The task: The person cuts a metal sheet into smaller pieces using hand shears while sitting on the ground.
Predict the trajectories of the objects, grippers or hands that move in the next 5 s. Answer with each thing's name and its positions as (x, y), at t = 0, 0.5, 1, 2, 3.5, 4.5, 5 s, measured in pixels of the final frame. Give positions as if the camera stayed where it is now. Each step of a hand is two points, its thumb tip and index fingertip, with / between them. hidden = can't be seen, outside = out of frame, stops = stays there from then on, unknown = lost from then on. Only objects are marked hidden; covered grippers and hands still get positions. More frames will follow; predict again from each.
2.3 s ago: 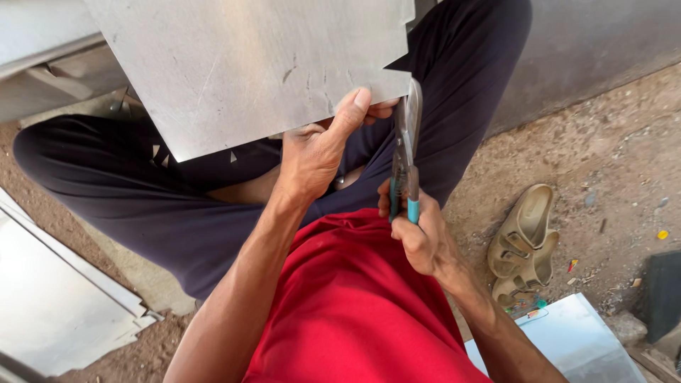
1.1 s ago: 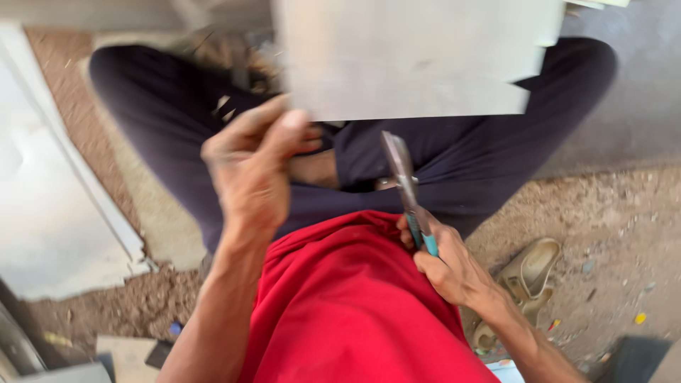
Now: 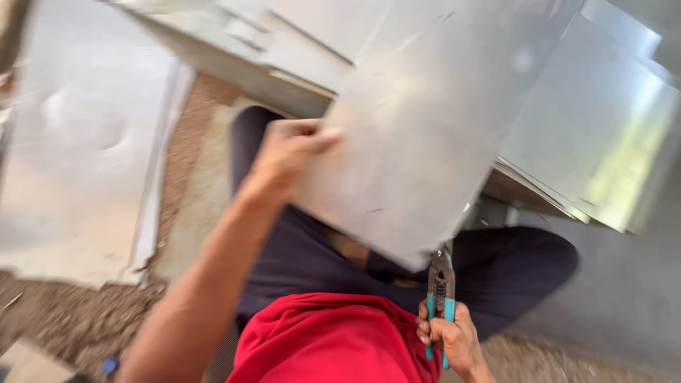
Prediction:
hand shears with teal handles: (441, 287) (227, 212) (382, 245) (379, 235) (422, 262) (433, 278) (432, 269)
silver metal sheet: (436, 117) (93, 240) stops
silver metal sheet: (585, 122) (585, 122) (585, 122) (431, 135) (346, 186) (323, 153) (368, 179)
left hand: (336, 134)/(339, 137) outside unknown
right hand: (432, 325)/(420, 319) (258, 264)/(256, 265) (383, 299)/(378, 296) (383, 290)/(374, 283) (399, 300)/(394, 297) (411, 329)/(400, 316) (406, 313)/(397, 300)

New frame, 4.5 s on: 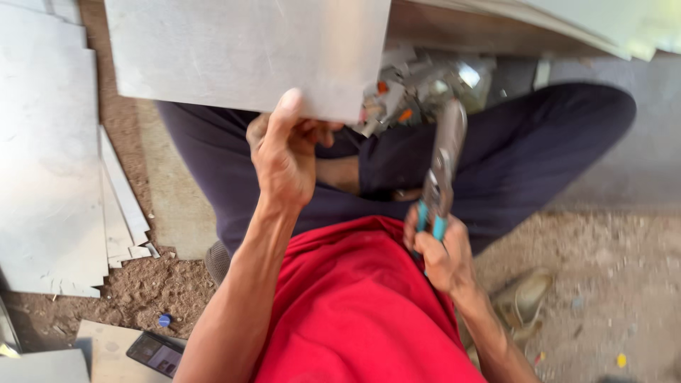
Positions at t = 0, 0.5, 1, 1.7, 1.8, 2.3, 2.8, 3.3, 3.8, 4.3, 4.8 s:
hand shears with teal handles: (441, 176) (438, 167) (446, 169) (329, 143) (329, 144) (426, 149) (412, 190) (351, 171) (369, 172) (414, 189) (404, 157)
silver metal sheet: (250, 55) (373, 69) (366, 80) (90, 97) (90, 99) (255, 60) (96, 147) (272, 101) (237, 90) outside outside
left hand: (338, 105)/(339, 107) (438, 108)/(434, 100) (440, 96)/(437, 92) (240, 125)/(201, 80) (241, 125)/(202, 80) (338, 117)/(337, 97) (203, 78)/(206, 71) (279, 122)/(267, 111) (274, 72)/(263, 75) (372, 94)/(376, 74) (289, 98)/(294, 82)
right hand: (421, 237)/(408, 226) (411, 224)/(401, 211) (411, 229)/(402, 218) (368, 201)/(343, 182) (367, 197)/(346, 182) (441, 202)/(436, 196) (433, 247)/(415, 227) (374, 237)/(356, 214) (392, 220)/(392, 219) (420, 241)/(417, 241) (438, 210)/(413, 188)

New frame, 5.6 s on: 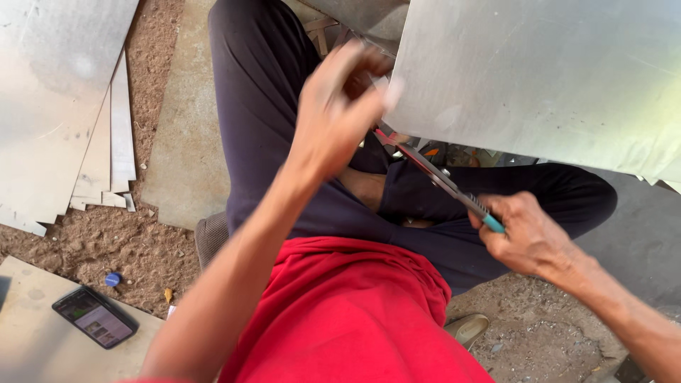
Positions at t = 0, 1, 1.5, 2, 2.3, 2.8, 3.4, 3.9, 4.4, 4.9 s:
hand shears with teal handles: (442, 179) (438, 212) (429, 221) (425, 226) (476, 252) (481, 221) (435, 238) (433, 197) (434, 200) (426, 187)
silver metal sheet: (543, 80) (514, 134) (523, 151) (526, 154) (444, 95) (422, 98) (459, 107) (473, 104) (471, 110) (478, 104)
left hand: (412, 79)/(384, 74) (412, 154)/(419, 149) (427, 164)/(432, 159) (470, 64)/(445, 91) (525, 161)/(518, 163) (512, 170)/(509, 160) (413, 112)/(404, 99) (404, 159)/(402, 153) (404, 162)/(401, 160) (388, 166)/(380, 152)
right hand: (487, 225)/(484, 230) (432, 272)/(417, 249) (409, 278)/(399, 264) (415, 279)/(407, 274) (440, 290)/(431, 262) (450, 271)/(437, 257) (435, 292)/(418, 261) (444, 270)/(419, 227) (442, 254)/(435, 249) (435, 241)/(432, 239)

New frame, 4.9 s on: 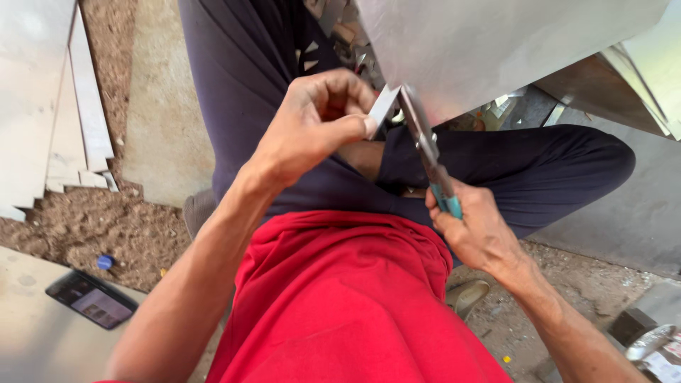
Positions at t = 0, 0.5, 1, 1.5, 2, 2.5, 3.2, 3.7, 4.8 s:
hand shears with teal handles: (429, 152) (469, 199) (496, 191) (497, 187) (476, 193) (488, 182) (466, 210) (450, 200) (449, 161)
silver metal sheet: (495, 48) (453, 33) (416, 23) (408, 28) (434, 32) (440, 46) (423, 58) (473, 58) outside
left hand: (388, 128)/(379, 112) (465, 71)/(455, 38) (534, 146)/(525, 136) (524, 151)/(517, 143) (539, 139)/(527, 128) (542, 140)/(531, 133) (405, 113)/(410, 92) (410, 161)/(399, 114) outside/(240, 7)
right hand: (439, 210)/(436, 207) (436, 244)/(427, 233) (452, 230)/(447, 194) (455, 224)/(441, 214) (450, 247)/(435, 210) (456, 232)/(445, 221) (460, 265)/(446, 239) (458, 260)/(439, 224) (441, 212)/(415, 217)

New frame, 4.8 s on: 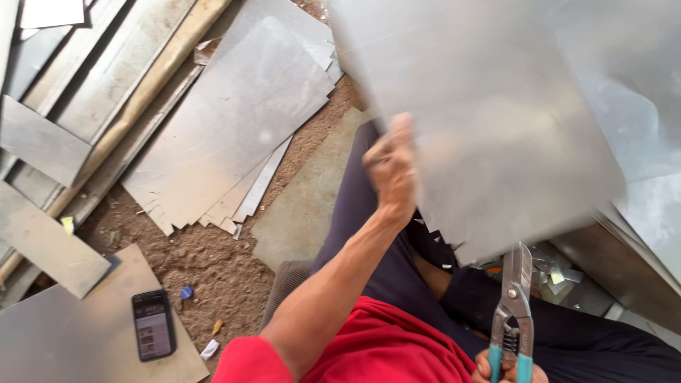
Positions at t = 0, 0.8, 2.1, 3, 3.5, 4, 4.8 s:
hand shears with teal handles: (514, 309) (469, 282) (506, 272) (518, 368) (501, 304) (502, 324) (531, 356)
silver metal sheet: (484, 122) (281, 167) stops
silver metal sheet with scribed lines: (633, 90) (633, 90) (545, 173) (588, 235) (587, 244) (594, 254) (535, 228)
left hand: (400, 121)/(400, 163) (532, 28)/outside (440, 226)/(407, 219) (546, 262)/(539, 273) (496, 230)/(497, 228) (537, 182)/(510, 196) (571, 296)/(562, 297)
right hand: (502, 357)/(476, 354) (460, 347)/(449, 339) (542, 314)/(526, 304) outside (497, 366)/(486, 344) (509, 379)/(505, 376) outside/(483, 382)

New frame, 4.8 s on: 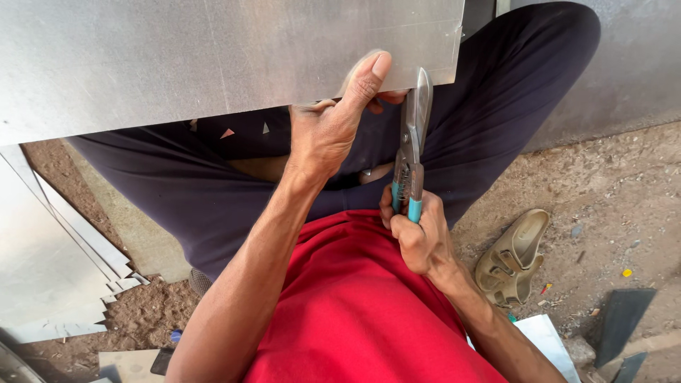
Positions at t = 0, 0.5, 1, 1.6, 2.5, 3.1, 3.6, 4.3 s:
hand shears with teal handles: (411, 149) (396, 174) (362, 133) (366, 151) (431, 147) (428, 165) (423, 158) (332, 163)
silver metal sheet with scribed lines: (234, 59) (223, 56) (259, 34) (244, 48) (273, 13) (229, 12) (212, 10) outside
left hand: (377, 75)/(385, 71) (224, 87)/(221, 78) (277, 132)/(230, 79) (270, 145)/(254, 137) (431, 86)/(429, 77) (399, 80)/(387, 78) (205, 61)/(246, 53) (216, 128)/(225, 109)
right hand: (399, 223)/(388, 211) (424, 235)/(393, 203) (411, 193)/(375, 156) (406, 193)/(403, 187) (407, 217)/(392, 180) (448, 210)/(443, 204) (417, 213)/(411, 216) (356, 230)/(336, 208)

